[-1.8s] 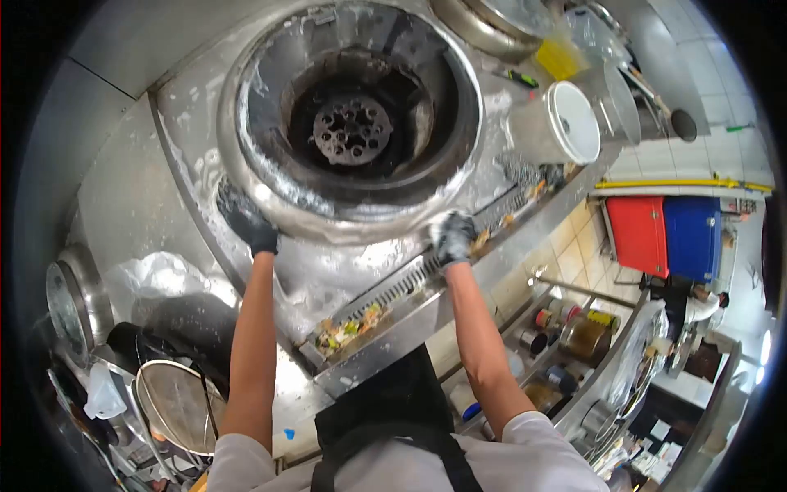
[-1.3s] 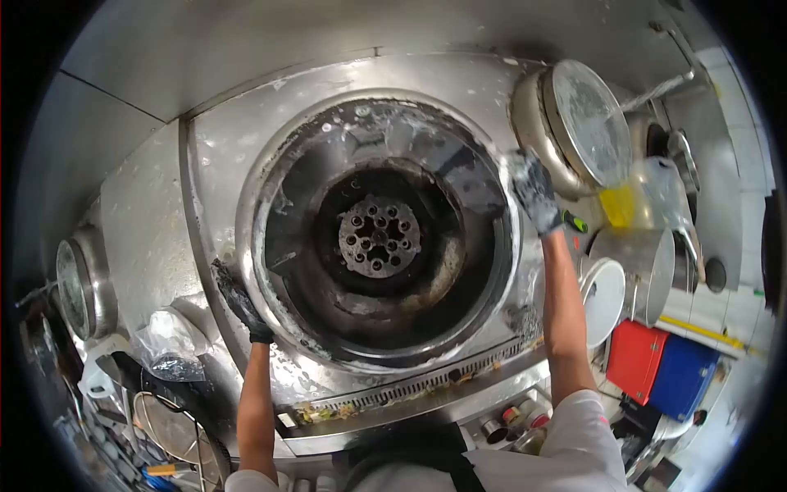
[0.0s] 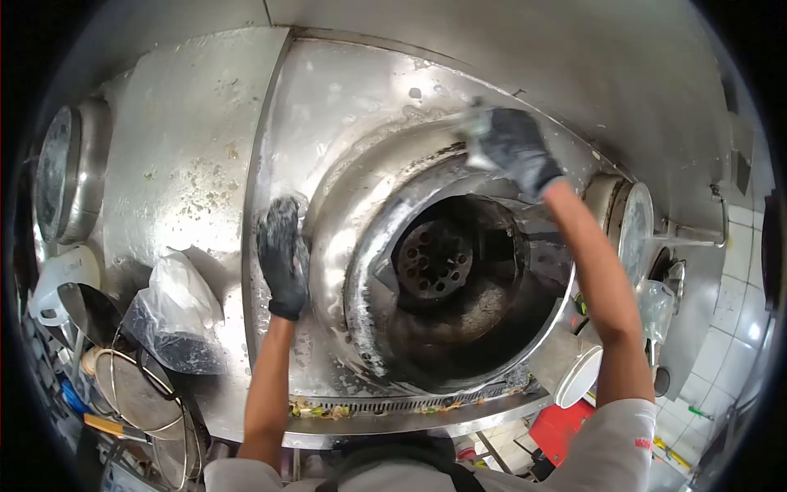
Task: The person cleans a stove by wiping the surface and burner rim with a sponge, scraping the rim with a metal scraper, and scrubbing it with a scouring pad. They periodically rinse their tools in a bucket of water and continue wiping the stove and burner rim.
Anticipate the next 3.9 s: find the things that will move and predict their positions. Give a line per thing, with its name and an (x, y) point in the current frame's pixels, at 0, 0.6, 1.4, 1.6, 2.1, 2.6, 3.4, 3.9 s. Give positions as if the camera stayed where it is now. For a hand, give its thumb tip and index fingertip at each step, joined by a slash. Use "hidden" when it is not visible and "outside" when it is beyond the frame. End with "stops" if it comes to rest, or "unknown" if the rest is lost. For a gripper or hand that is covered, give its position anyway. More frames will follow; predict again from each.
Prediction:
green soapy sponge: (477, 135) (431, 109) (311, 189) (318, 158) (303, 159) (315, 158) (267, 253) (289, 251)
left hand: (290, 232)/(287, 203) (310, 289)/(299, 258) (283, 333)/(282, 307) (289, 332)/(292, 312) (272, 328)/(286, 339) (295, 332)/(300, 322) (284, 344)/(274, 324) (291, 354)/(288, 355)
right hand: (473, 137)/(479, 115) (450, 115)/(441, 110) (350, 179)/(353, 155) (341, 168)/(352, 151) (348, 153)/(359, 146) (343, 151)/(356, 140) (309, 233)/(316, 214) (293, 243)/(298, 231)

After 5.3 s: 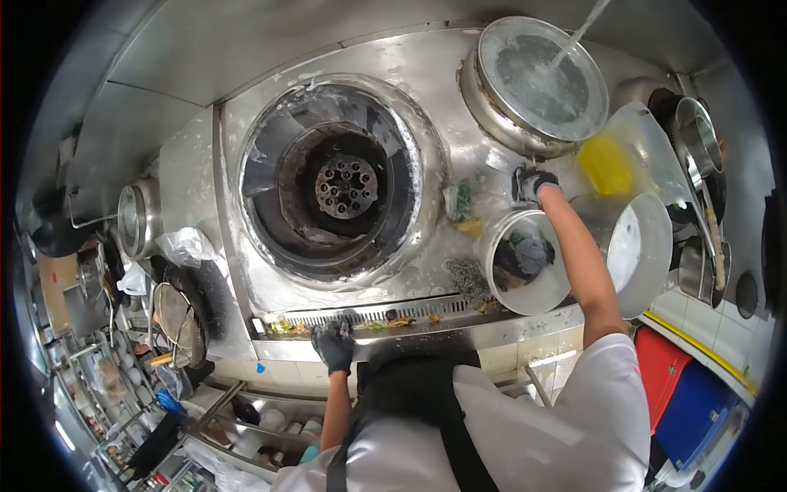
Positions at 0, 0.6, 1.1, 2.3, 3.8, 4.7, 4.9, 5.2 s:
metal scraper with green and black handle: (521, 176) (524, 196) (383, 302) (303, 54) (279, 66) (264, 64) (250, 79) (245, 87)
left hand: (344, 329)/(337, 322) (326, 326)/(326, 330) (375, 300)/(378, 276) (243, 238)/(239, 224) (250, 272)/(242, 256) stops
right hand: (514, 178)/(519, 166) (526, 208)/(522, 196) (378, 318)/(369, 293) (295, 31)/(299, 36) (268, 45)/(271, 52) (255, 50)/(256, 58) (240, 64)/(242, 71) (234, 70)/(238, 76)

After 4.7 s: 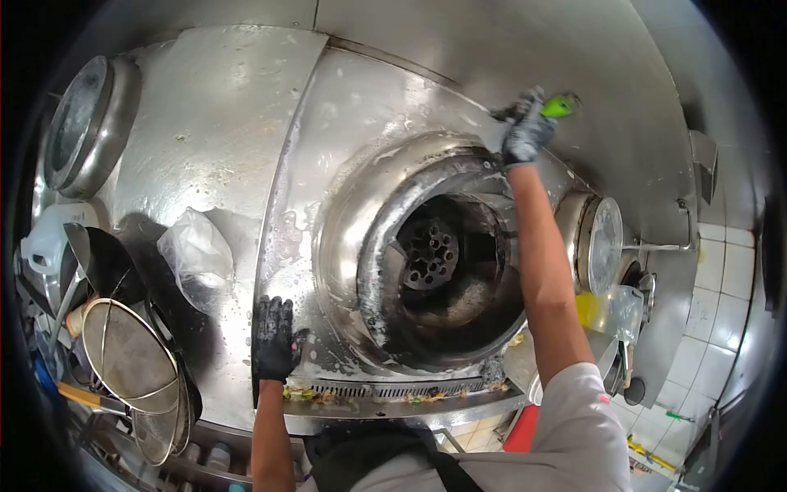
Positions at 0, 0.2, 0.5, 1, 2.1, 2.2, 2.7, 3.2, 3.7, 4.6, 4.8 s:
metal scraper with green and black handle: (526, 117) (500, 110) (493, 115) (494, 115) (394, 163) (374, 203) (351, 262) (343, 326) (587, 257) (582, 345) (569, 355)
left hand: (299, 334)/(286, 303) (297, 334)/(286, 302) (296, 334)/(286, 302) (295, 335)/(286, 302) (291, 338)/(282, 308) (289, 336)/(279, 307) (290, 334)/(278, 306) (286, 332)/(280, 307) (303, 283)/(304, 256) (305, 257)/(294, 233) (484, 302)/(488, 272)
right hand: (532, 92)/(525, 101) (510, 85)/(501, 91) (506, 84)/(498, 94) (506, 87)/(494, 96) (364, 159)/(366, 152) (349, 185)/(346, 179) (339, 264)/(330, 238) (330, 326)/(325, 306) (610, 248)/(605, 244) (583, 349)/(589, 337) (579, 368)/(578, 353)

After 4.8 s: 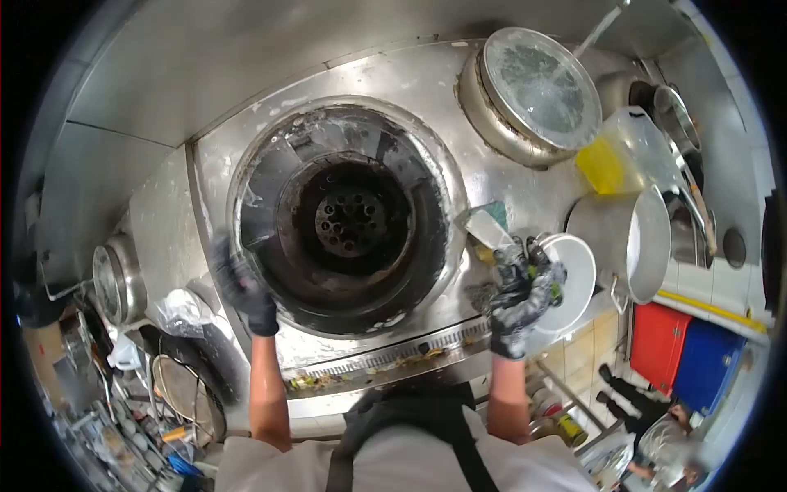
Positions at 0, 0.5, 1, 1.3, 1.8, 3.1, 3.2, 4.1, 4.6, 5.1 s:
metal scraper with green and black handle: (516, 256) (500, 198) (415, 113) (414, 94) (417, 92) (390, 92) (387, 91) (427, 97) hidden hidden
left hand: (250, 262)/(230, 241) (484, 194)/(501, 177) (423, 115)/(421, 94) (420, 97)/(413, 81) (414, 102)/(407, 83) (384, 100)/(379, 86) (381, 98)/(376, 86) (433, 105)/(420, 90) (422, 102)/(414, 88) (480, 213)/(487, 198)
right hand: (541, 269)/(539, 246) (511, 215)/(518, 192) (434, 105)/(435, 93) (424, 78)/(417, 63) (426, 67)/(419, 68) (378, 68)/(382, 73) (374, 74)/(381, 79) (422, 93)/(433, 92) (419, 89)/(422, 86) (533, 256)/(533, 242)

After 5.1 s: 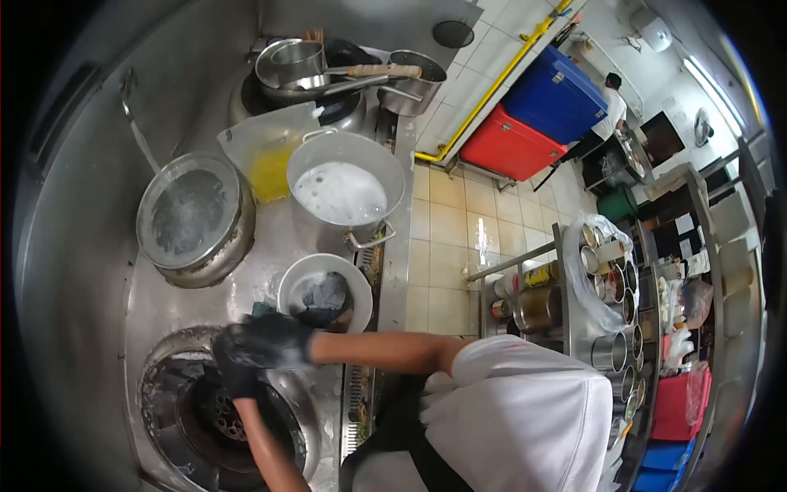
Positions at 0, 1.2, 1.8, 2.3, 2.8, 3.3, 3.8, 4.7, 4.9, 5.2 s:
metal scraper with green and black handle: hidden (217, 182) (123, 350) (120, 356) (112, 376) (116, 367) (113, 366) (111, 374) (113, 406) (114, 409)
left hand: (233, 347)/(226, 335) outside outside outside outside outside stops
right hand: (246, 353)/(240, 344) (195, 187)/(188, 189) (106, 346)/(108, 343) (105, 350)/(108, 351) (100, 371)/(104, 370) (98, 363)/(103, 365) (97, 365)/(102, 366) (97, 374)/(103, 375) (99, 403)/(105, 402) (100, 409)/(106, 409)

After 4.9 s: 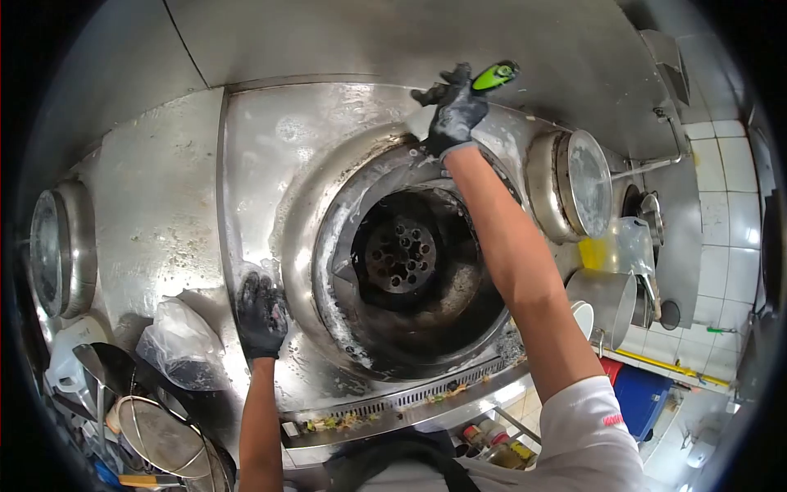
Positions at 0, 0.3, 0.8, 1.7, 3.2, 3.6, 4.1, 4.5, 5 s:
metal scraper with green and black handle: (465, 93) (459, 93) (473, 109) (424, 108) (397, 104) (422, 99) (525, 123) (546, 147) (501, 102)
right hand: (474, 68)/(463, 77) (463, 64)/(442, 70) (475, 71)/(452, 78) (434, 68)/(421, 78) (392, 73)/(379, 86) (414, 64)/(397, 80) (518, 102)/(513, 105) (550, 125)/(544, 127) (495, 79)/(492, 86)

